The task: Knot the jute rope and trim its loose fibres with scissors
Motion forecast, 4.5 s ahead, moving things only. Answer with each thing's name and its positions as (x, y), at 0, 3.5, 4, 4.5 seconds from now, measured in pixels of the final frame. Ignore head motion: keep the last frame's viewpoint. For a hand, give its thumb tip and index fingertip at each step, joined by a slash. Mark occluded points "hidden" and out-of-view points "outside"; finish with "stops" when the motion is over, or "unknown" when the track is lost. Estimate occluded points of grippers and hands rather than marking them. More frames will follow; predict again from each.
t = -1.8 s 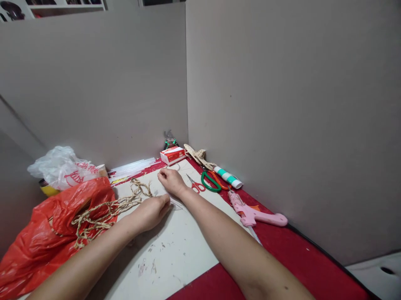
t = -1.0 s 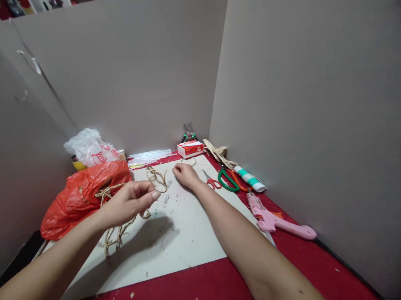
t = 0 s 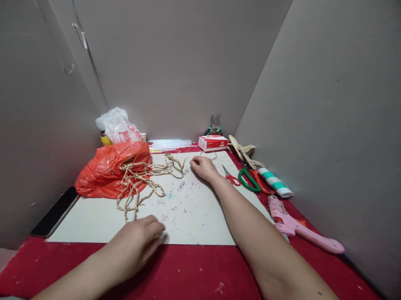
braided jute rope: (141, 180) hidden (168, 174) (170, 173)
right hand: (192, 162)/(192, 166) (182, 163)/(183, 165) (186, 164)/(184, 165) (188, 154)/(187, 158)

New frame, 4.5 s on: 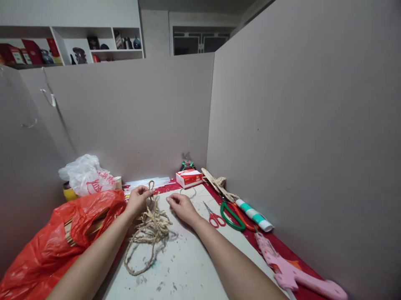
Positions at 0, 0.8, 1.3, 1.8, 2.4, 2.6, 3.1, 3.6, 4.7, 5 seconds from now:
braided jute rope: (150, 228) (154, 237) (154, 238) (155, 240) (155, 240) (157, 242) (155, 240) (153, 235) (154, 233) (156, 234)
left hand: (152, 191)/(150, 195) (161, 203)/(160, 194) (160, 204)/(162, 202) (161, 204)/(162, 202) (161, 205)/(161, 204) (161, 208)/(164, 207) (158, 204)/(160, 202) (155, 199)/(156, 197) (152, 197)/(152, 196) (147, 188)/(145, 187)
right hand: (167, 199)/(167, 204) (168, 208)/(166, 210) (165, 205)/(165, 203) (166, 207)/(166, 206) (165, 208)/(166, 207) (165, 208)/(166, 209) (163, 207)/(165, 208) (161, 205)/(161, 207) (171, 192)/(171, 194) (180, 185)/(182, 187)

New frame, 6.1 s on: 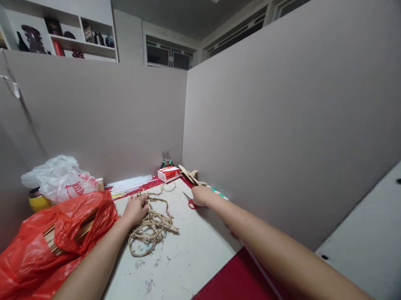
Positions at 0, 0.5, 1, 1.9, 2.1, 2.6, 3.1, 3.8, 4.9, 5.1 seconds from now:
braided jute rope: (151, 225) (151, 226) (151, 228) (151, 225) (151, 225) (151, 225) (151, 225) (151, 225) (155, 240) (154, 235)
small red-handled scissors: (190, 201) (186, 199) (172, 198) (173, 200) (173, 199) (172, 199) (171, 199) (171, 199) (161, 176) (164, 175)
left hand: (146, 205)/(150, 196) (146, 204)/(149, 196) (143, 207)/(148, 198) (164, 260)/(160, 236) (164, 260)/(160, 236) (164, 259)/(161, 236) (164, 260)/(161, 236) (158, 269)/(159, 242) (156, 193)/(155, 195) (157, 190)/(156, 193)
right hand: (196, 201)/(194, 197) (186, 204)/(188, 202) (170, 201)/(174, 202) (171, 201)/(174, 201) (170, 201)/(173, 202) (168, 202)/(172, 203) (169, 202)/(171, 203) (167, 199)/(171, 206) (159, 174)/(159, 180) (161, 173)/(162, 180)

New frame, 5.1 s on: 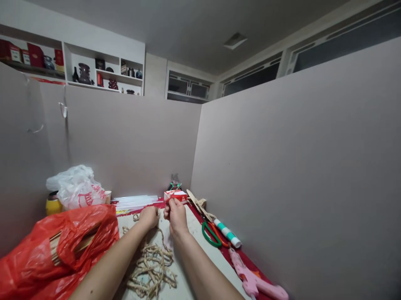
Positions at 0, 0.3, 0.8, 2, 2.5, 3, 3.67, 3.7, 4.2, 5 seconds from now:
braided jute rope: (151, 265) (146, 261) (146, 258) (149, 263) (148, 268) stops
small red-handled scissors: (170, 199) (166, 203) (162, 201) (161, 201) (160, 204) (162, 202) (147, 218) (147, 219) stops
left hand: (162, 213)/(160, 216) (149, 190)/(146, 194) (144, 204)/(145, 204) (155, 217)/(152, 219) (152, 220)/(154, 221) (150, 220)/(151, 220) (141, 214)/(140, 215) (141, 214)/(140, 215) (141, 215)/(138, 213) (140, 215)/(136, 213)
right hand: (168, 196)/(168, 203) (163, 200)/(165, 205) (158, 201)/(160, 209) (160, 196)/(159, 202) (157, 198)/(158, 205) (159, 198)/(160, 203) (148, 225)/(152, 224) (148, 225)/(152, 223) (148, 226)/(153, 221) (148, 227)/(153, 226)

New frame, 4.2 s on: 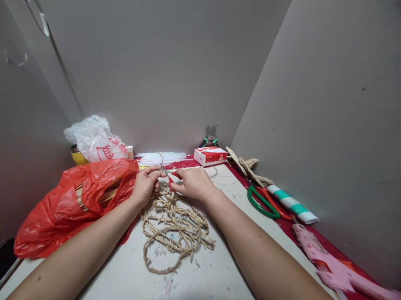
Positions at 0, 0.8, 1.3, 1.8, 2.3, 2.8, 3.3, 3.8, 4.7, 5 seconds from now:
small red-handled scissors: (169, 176) (171, 178) (170, 174) (168, 175) (169, 178) (174, 168) (187, 155) (202, 151) (170, 175) (170, 175)
left hand: (163, 172)/(160, 169) (162, 172)/(158, 169) (160, 171)/(157, 167) (162, 169)/(158, 167) (160, 170)/(157, 171) (161, 169)/(159, 166) (171, 175)/(171, 173) (170, 176)/(170, 177) (160, 169)/(157, 167) (160, 169)/(157, 167)
right hand: (172, 183)/(179, 178) (172, 184)/(178, 183) (174, 180)/(178, 183) (171, 182)/(177, 182) (171, 183)/(177, 182) (173, 172)/(178, 180) (184, 151)/(180, 162) (207, 141)/(200, 154) (174, 180)/(177, 179) (174, 182)/(177, 175)

